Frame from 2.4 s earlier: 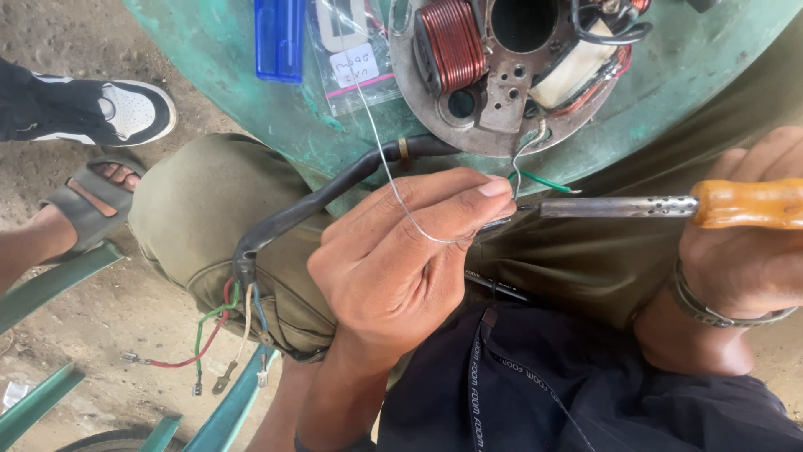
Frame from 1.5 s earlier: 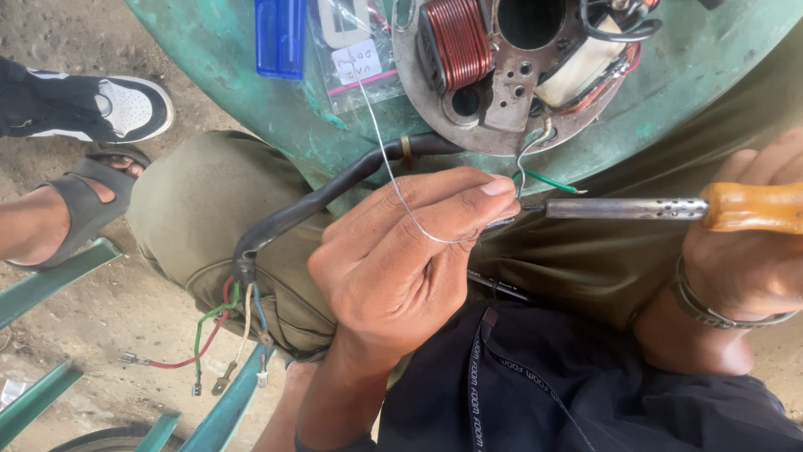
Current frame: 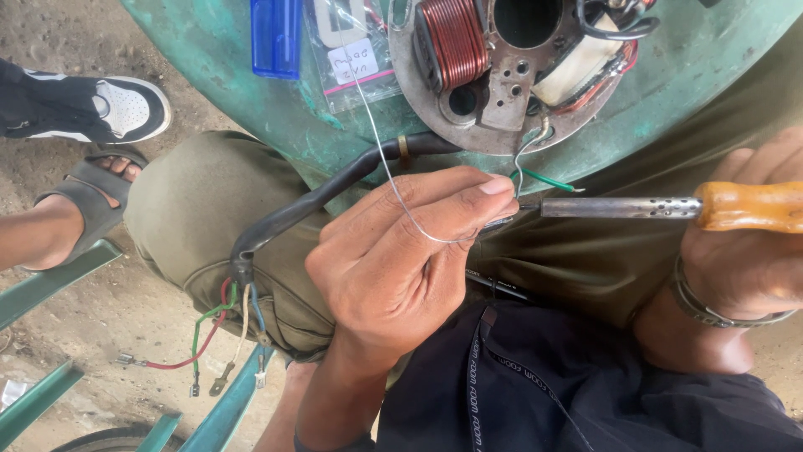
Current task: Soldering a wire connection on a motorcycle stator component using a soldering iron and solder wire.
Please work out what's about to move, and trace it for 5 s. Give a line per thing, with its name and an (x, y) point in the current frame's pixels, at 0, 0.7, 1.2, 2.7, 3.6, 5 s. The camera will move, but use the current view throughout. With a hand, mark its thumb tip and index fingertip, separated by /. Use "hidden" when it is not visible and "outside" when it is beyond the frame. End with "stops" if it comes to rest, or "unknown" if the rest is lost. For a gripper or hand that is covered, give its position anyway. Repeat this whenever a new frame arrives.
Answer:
right hand: outside/(763, 217) outside/(762, 217) outside/(762, 214) outside/(774, 228) outside/(767, 230) outside/(778, 241)

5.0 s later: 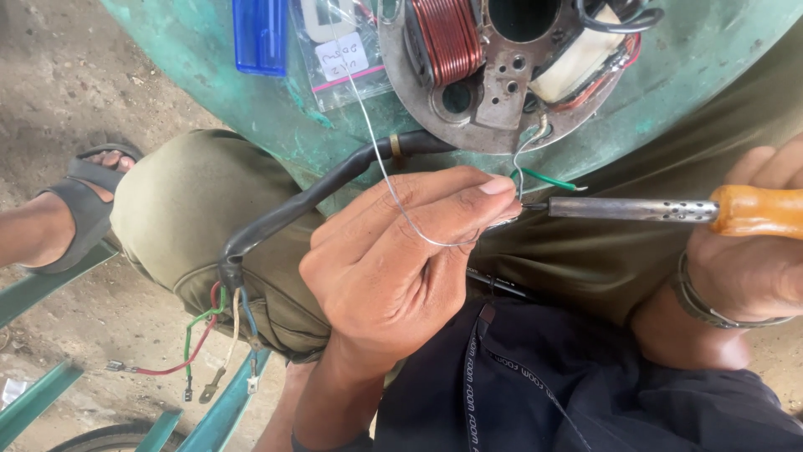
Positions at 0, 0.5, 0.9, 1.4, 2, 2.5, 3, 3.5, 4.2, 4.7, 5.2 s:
thin silver solder wire: (390, 190) (389, 189) (391, 188) (384, 189) (377, 189) (368, 191) (374, 196) (363, 193) (378, 189) stops
left hand: (486, 182)/(499, 192) (469, 179)/(498, 192) (483, 181)/(500, 192) (488, 181)/(498, 190) (499, 214)/(487, 211) (508, 210)/(484, 218) (520, 235)/(488, 235) (504, 208)/(475, 215) stops

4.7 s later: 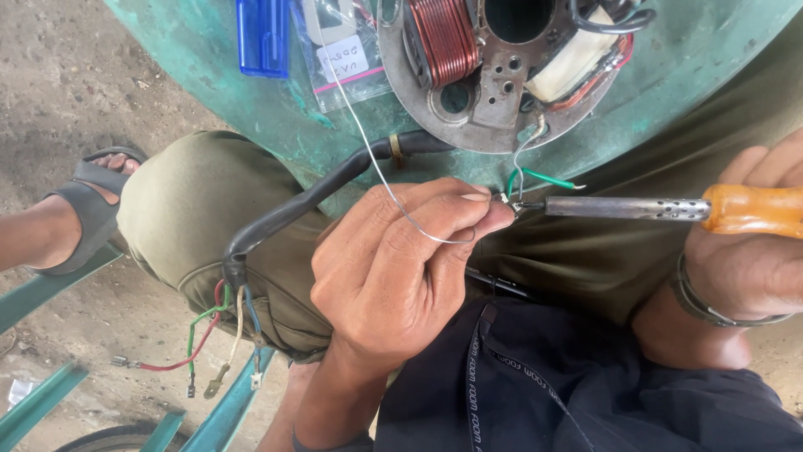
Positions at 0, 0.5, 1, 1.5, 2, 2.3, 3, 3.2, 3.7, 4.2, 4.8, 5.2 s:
thin silver solder wire: (386, 187) (381, 189) (388, 189) (392, 187) (394, 187) (396, 186) (397, 186) (395, 186) (393, 186) (399, 187) stops
right hand: outside/(780, 233) outside/(781, 231) outside/(786, 236) outside/(786, 239) outside/(785, 240) outside/(789, 240) outside/(775, 243) outside/(779, 245) outside/(776, 242) outside/(783, 247) outside/(781, 251) outside/(774, 247)

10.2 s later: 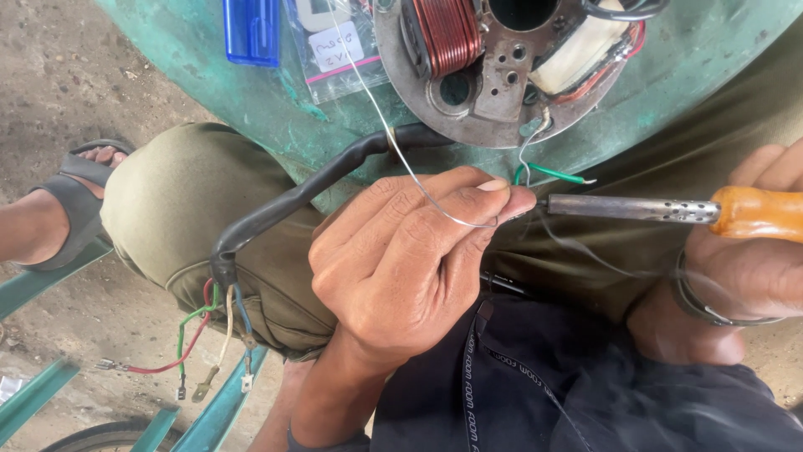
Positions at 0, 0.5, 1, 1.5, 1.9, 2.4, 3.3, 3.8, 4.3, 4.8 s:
soldering iron with orange handle: (701, 211) (706, 212) (710, 215) (711, 216) (712, 217) (710, 216) (715, 220) (712, 220) (747, 208) (734, 199)
thin silver solder wire: (412, 175) (417, 173) (420, 173) (424, 171) (424, 171) (425, 171) (421, 173) (425, 172) (387, 173) (316, 164)
left hand: (518, 185)/(492, 196) (523, 187)/(497, 192) (517, 189)/(500, 190) (520, 190)/(501, 189) (523, 186)/(501, 189) (528, 183)/(502, 190) (522, 182)/(500, 185) (528, 180)/(500, 186) (523, 197)/(496, 203) (485, 220)/(459, 232)
right hand: outside/(766, 240) outside/(787, 248) outside/(782, 248) outside/(793, 250) outside/(780, 250) outside/(795, 253) outside/(751, 230) outside/(749, 236) outside/(785, 235) outside

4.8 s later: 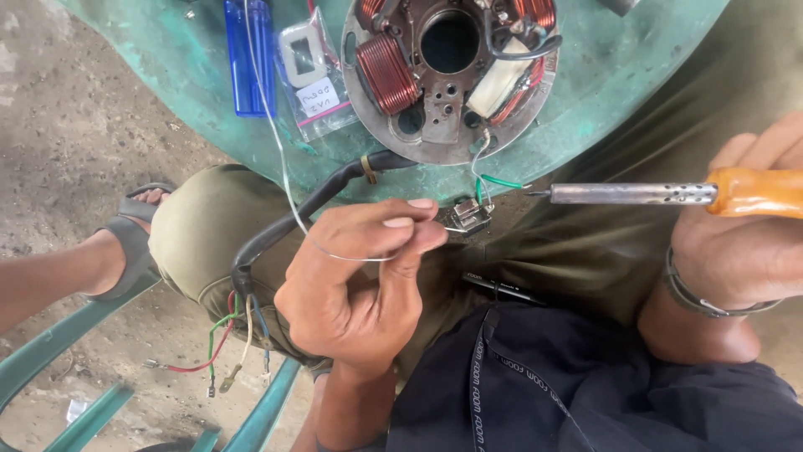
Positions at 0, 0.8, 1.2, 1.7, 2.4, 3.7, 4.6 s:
soldering iron with orange handle: (699, 193) (695, 200) (690, 201) (669, 207) (656, 206) (658, 206) (667, 204)
thin silver solder wire: (287, 188) (252, 187) (277, 184) (307, 185) (346, 183) (370, 176) (366, 176)
left hand: (425, 222)/(402, 233) (375, 235)/(382, 215) (390, 240)/(389, 229) (398, 232)/(418, 226) (421, 233)/(441, 222) (426, 216)/(445, 214) (419, 214)/(441, 214)
right hand: outside/(774, 218) outside/(754, 221) outside/(755, 222) outside/(753, 221) outside/(748, 221) outside/(745, 218) outside/(753, 224)

